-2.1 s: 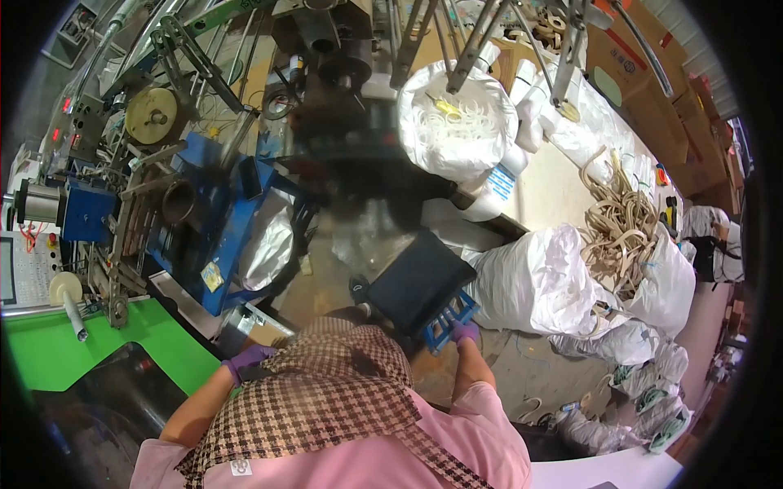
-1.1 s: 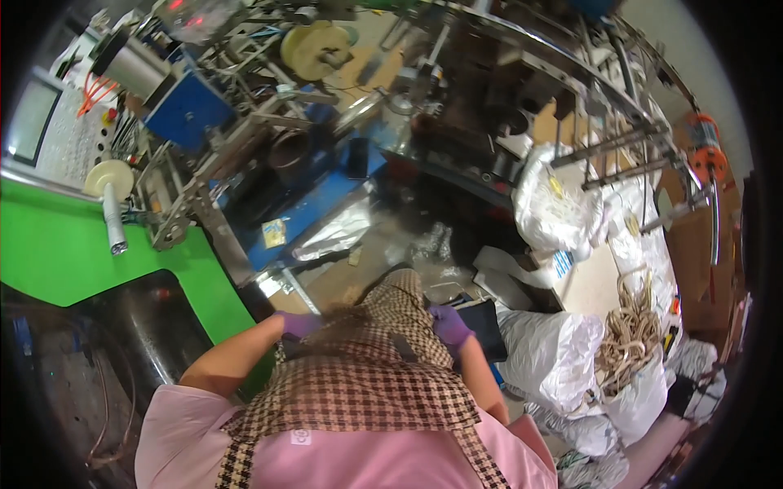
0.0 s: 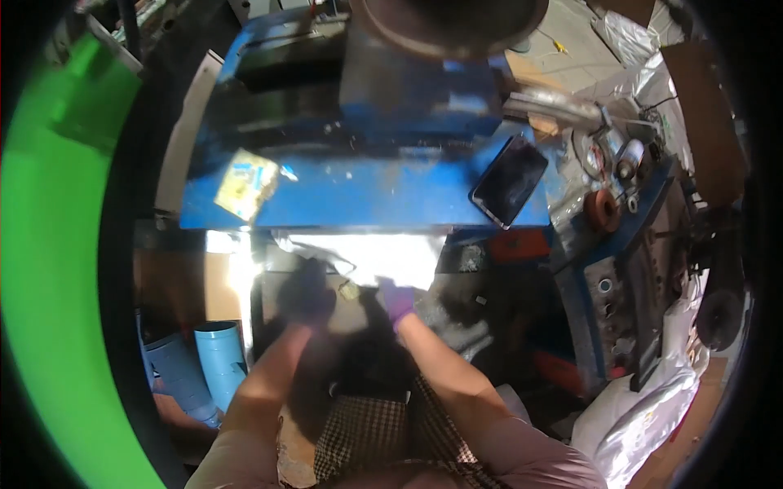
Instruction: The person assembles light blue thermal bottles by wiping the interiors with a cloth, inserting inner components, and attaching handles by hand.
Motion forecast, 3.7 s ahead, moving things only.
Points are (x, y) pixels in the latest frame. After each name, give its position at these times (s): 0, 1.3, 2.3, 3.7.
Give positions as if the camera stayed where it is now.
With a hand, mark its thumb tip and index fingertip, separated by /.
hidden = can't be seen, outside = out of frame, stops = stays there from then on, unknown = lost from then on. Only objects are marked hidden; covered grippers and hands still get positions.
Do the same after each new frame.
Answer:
small white woven sack: (365, 259) (336, 259) (358, 276) (378, 246)
left hand: (327, 282)/(322, 263) (361, 207)/(349, 196) (370, 329)/(357, 290) (314, 419)/(317, 411)
right hand: (380, 272)/(385, 269) (379, 266)/(377, 256) (382, 225)/(380, 227) (482, 349)/(477, 345)

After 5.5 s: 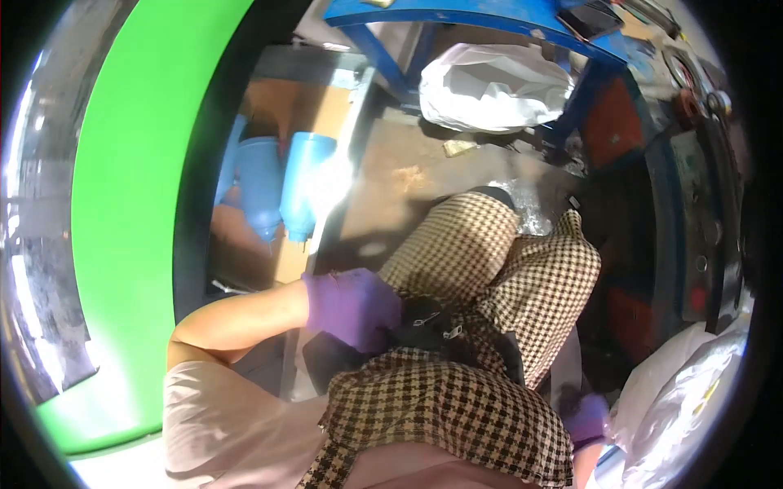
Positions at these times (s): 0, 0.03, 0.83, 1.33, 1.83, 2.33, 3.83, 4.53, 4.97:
light blue thermal bottle shell: (306, 183) (306, 183) (314, 184) (298, 147) (472, 192) (489, 193) (513, 99) (493, 199) (451, 166)
left hand: (380, 342)/(381, 324) (374, 342)/(373, 324) (293, 219)/(304, 221) (282, 183)/(270, 176) (478, 271)/(487, 207) (492, 244)/(498, 201) (512, 129)/(518, 82) (491, 255)/(519, 200) (486, 254)/(519, 226)
right hand: (580, 366)/(586, 354) (587, 361)/(593, 349) (545, 350)/(556, 318) (519, 306)/(523, 282) (485, 243)/(505, 205) (465, 291)/(485, 260) unknown

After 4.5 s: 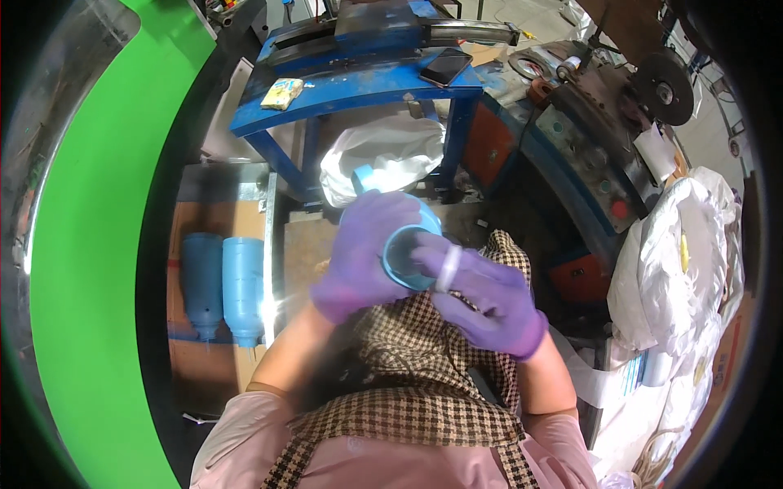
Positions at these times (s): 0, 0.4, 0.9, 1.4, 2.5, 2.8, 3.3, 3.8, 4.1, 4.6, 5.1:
light blue thermal bottle shell: (407, 235) (361, 222) (491, 244) (476, 259) (472, 263) (453, 264) outside outside stops
small blue and white sticker: hidden hidden hidden hidden (509, 226) (503, 201) hidden hidden hidden hidden hidden
left hand: (423, 272)/(425, 217) (419, 274)/(433, 236) (451, 328)/(467, 303) (414, 338)/(445, 340) (426, 371)/(452, 360) (400, 369)/(407, 315) (330, 63)/(341, 11) (401, 17)/outside (365, 216)/(364, 218) (372, 234)/(364, 231) (334, 281)/(332, 276)
right hand: (448, 303)/(438, 262) (422, 294)/(418, 282) (498, 362)/(502, 342) (610, 377)/(618, 374) (516, 232)/(518, 228) (516, 192)/(525, 180) (462, 198)/(462, 184) (454, 198)/(452, 185) (456, 203)/(451, 191) (472, 242)/(483, 244) (454, 223)/(455, 224)

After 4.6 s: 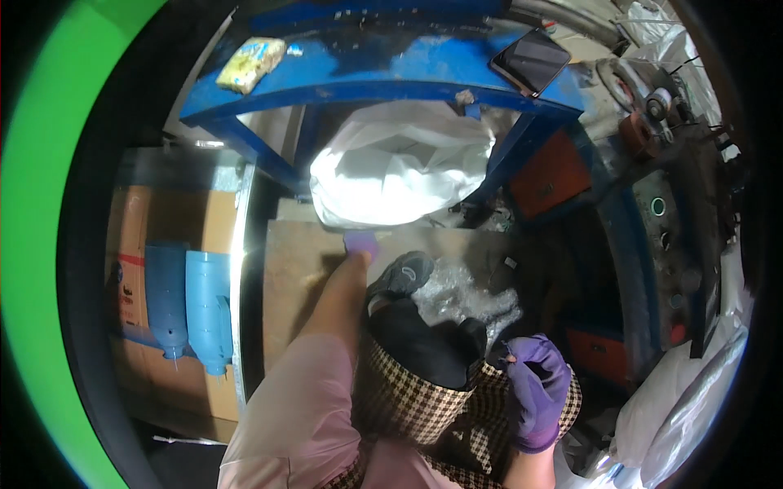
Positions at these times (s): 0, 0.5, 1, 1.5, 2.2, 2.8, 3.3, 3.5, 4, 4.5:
light blue thermal bottle shell: (209, 309) (209, 309) (218, 295) (181, 375) (339, 481) (433, 287) (422, 343) (393, 411) (376, 485) outside
white sealing ring: hidden hidden hidden hidden hidden hidden hidden hidden (428, 411) (473, 439)
small yellowish packet: (380, 236) (364, 258) stops
left hand: (381, 242)/(371, 235) (324, 305)/(323, 296) (219, 338)/(234, 343) (199, 375)/(187, 370) (407, 437)/(405, 411) (418, 289)/(424, 234) (382, 346)/(364, 300) (368, 387)/(352, 357) (398, 431)/(392, 406) (412, 452)/(409, 436)
right hand: (514, 369)/(526, 371) (501, 340)/(502, 343) (513, 324)/(508, 309) (423, 410)/(430, 377) (376, 451)/(382, 442) outside (689, 390)/(687, 390) (707, 393)/(706, 390) (437, 431)/(437, 410) (466, 447)/(461, 435)

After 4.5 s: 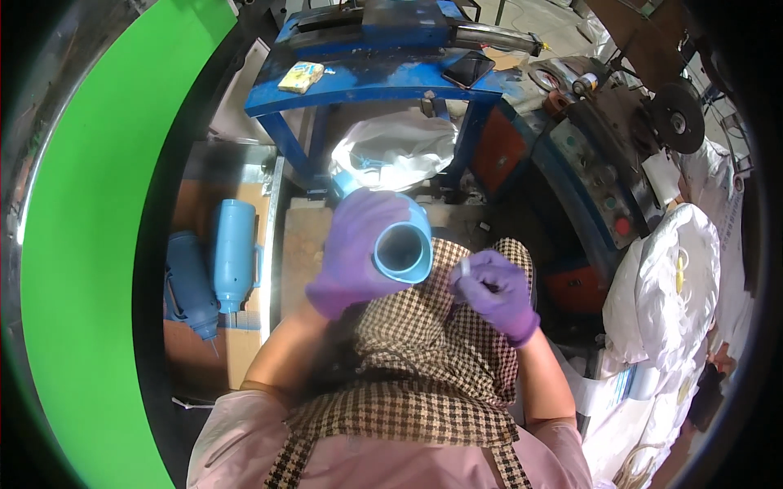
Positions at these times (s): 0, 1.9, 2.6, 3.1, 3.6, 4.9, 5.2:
light blue thermal bottle shell: outside outside outside (450, 28) (522, 363) (683, 124) (683, 97)
light blue thermal bottle shell: (398, 238) (483, 261) (409, 240) (251, 106) outside outside outside
small blue and white sticker: hidden (549, 255) (442, 169) hidden hidden hidden hidden
left hand: (421, 264)/(413, 217) (434, 350)/(455, 351) (347, 314)/(339, 270) (223, 198)/(200, 156) outside (653, 164)/(644, 121) (675, 135)/(669, 108)
right hand: (461, 284)/(454, 275) (566, 258)/(563, 254) (471, 148)/(494, 102) (481, 149)/(496, 124) (606, 373)/(607, 362) (483, 324)/(484, 311) (479, 318)/(477, 306)

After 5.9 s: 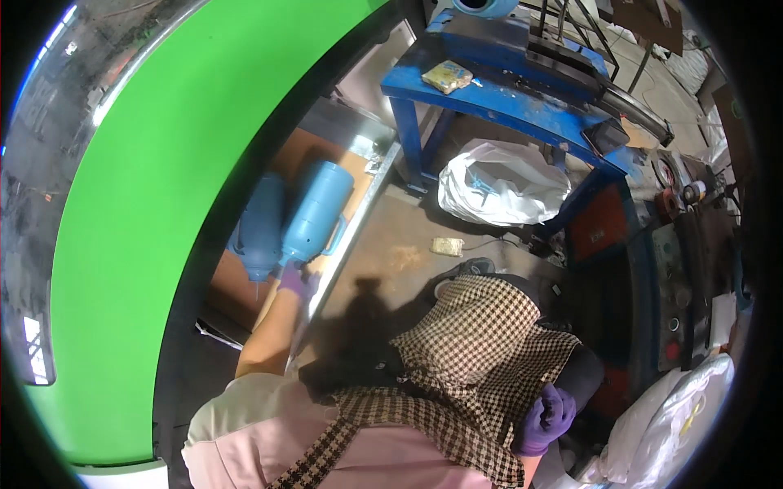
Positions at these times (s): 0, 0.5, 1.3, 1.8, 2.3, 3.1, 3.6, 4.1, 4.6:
light blue thermal bottle shell: (316, 213) (335, 183) (554, 263) (552, 205) (546, 291) (583, 321) (544, 329) (550, 332) (574, 352)
left hand: (298, 251)/(311, 255) (334, 212)/(315, 195) (516, 279)/(534, 247) (507, 210)/(480, 126) (505, 305)/(511, 224) (531, 332)/(569, 300) (428, 390)/(434, 390) (439, 402)/(456, 403) (456, 397)/(491, 385)
right hand: (537, 401)/(547, 390) (509, 388)/(511, 373) (489, 354)/(514, 325) unknown

